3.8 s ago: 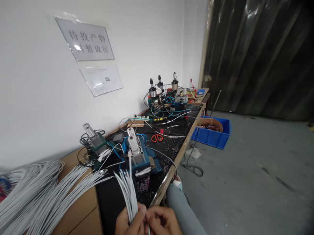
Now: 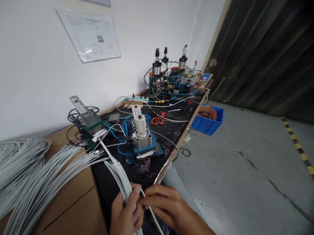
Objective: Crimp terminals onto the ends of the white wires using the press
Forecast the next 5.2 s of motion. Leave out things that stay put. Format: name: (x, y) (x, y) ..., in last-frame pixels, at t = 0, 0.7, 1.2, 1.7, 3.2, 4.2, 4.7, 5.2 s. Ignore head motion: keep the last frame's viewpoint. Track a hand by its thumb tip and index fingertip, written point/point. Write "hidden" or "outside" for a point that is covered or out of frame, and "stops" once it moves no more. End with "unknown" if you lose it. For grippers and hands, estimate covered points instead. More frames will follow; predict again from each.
bundle of white wires: (124, 185) (108, 171) (105, 170) (109, 169) hidden (142, 173) (138, 172) (135, 172)
single white wire: (151, 211) (159, 179) (158, 178) (159, 178) hidden (175, 195) (175, 195) hidden
single white wire: hidden hidden hidden hidden hidden hidden (160, 154) (168, 182)
left hand: (140, 184)/(141, 190) (123, 153)/(120, 161) (123, 157)/(123, 169) (127, 160)/(127, 169) unknown
right hand: (149, 208)/(137, 204) (156, 165)/(148, 160) (153, 162)/(147, 156) (153, 162)/(147, 157) unknown

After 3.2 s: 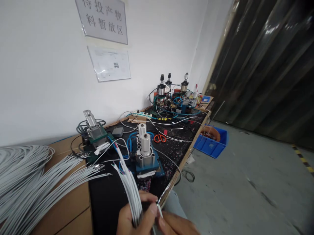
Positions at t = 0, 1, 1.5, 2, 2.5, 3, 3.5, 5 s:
bundle of white wires: hidden (144, 193) (141, 193) (137, 192) (140, 200) (147, 204) (141, 202) (144, 201)
single white wire: hidden hidden (163, 174) (170, 207) (165, 218) outside outside (167, 232)

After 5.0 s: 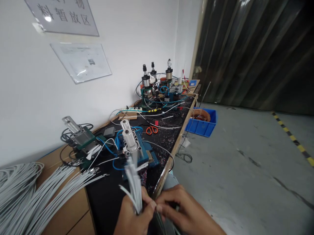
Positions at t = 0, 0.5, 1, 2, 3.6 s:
bundle of white wires: (135, 195) (131, 196) (127, 198) (96, 194) (105, 193)
single white wire: (159, 217) (150, 224) (151, 222) (151, 188) (150, 188)
right hand: (154, 211)/(157, 225) (147, 201)/(145, 217) (148, 201)/(147, 218) (149, 182)/(141, 175) (146, 175)/(140, 171)

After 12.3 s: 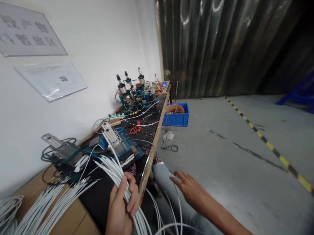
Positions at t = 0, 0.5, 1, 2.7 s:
bundle of white wires: (120, 183) (130, 186) (132, 183) (122, 178)
single white wire: (116, 157) (125, 154) (151, 158) (143, 170)
left hand: (129, 175)/(132, 179) (135, 179)/(141, 182) (146, 182)/(151, 185) (134, 177)/(137, 179)
right hand: (187, 187)/(169, 179) (163, 179)/(152, 179) (150, 156)/(146, 165) (143, 172)/(144, 183)

